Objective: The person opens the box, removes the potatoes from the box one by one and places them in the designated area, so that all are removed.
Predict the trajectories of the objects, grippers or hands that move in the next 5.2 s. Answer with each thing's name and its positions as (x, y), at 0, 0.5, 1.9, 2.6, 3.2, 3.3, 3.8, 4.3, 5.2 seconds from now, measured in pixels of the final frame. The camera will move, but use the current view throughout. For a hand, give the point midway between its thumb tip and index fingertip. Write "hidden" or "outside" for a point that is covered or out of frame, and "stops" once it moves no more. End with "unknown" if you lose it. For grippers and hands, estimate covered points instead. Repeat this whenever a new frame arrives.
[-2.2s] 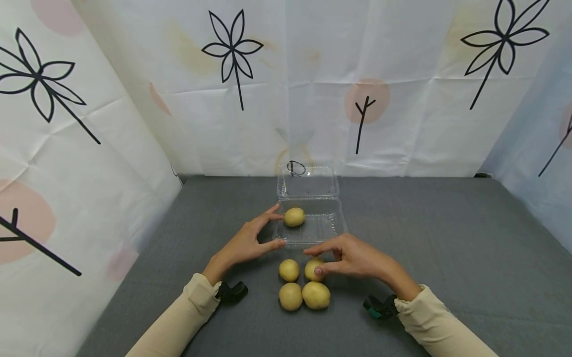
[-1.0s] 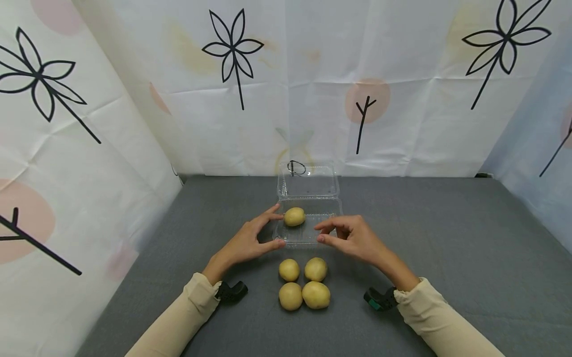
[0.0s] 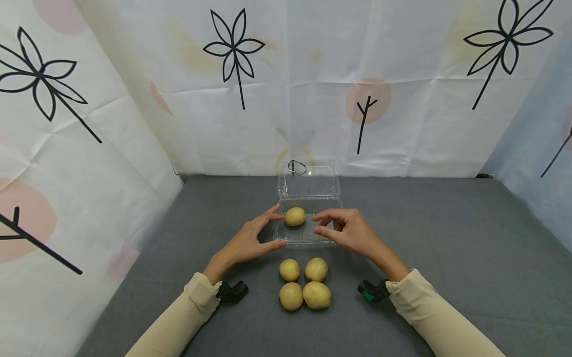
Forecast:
right hand: (313, 228) (307, 222) (297, 214) (294, 214) (293, 218) (293, 219) (292, 220) stops

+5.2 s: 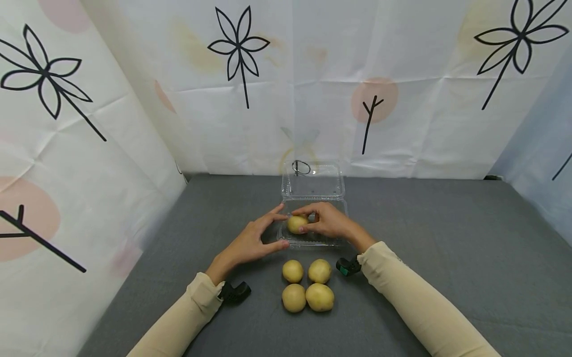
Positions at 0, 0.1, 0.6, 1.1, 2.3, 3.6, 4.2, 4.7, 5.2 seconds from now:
oval yellow potato: (298, 225) (297, 225) (299, 226) (299, 227) (301, 222) (319, 224) (328, 235) (338, 252) (346, 273)
right hand: (294, 223) (294, 223) (295, 223) (293, 225) (297, 222) (316, 225) (328, 235) (337, 252) (343, 274)

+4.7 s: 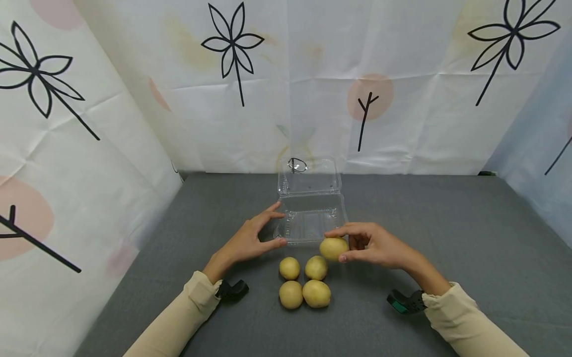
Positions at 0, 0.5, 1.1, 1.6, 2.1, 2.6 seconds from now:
oval yellow potato: (334, 249) (342, 270) (340, 277) stops
right hand: (333, 249) (339, 270) (337, 278) (337, 281) (338, 280) (342, 267)

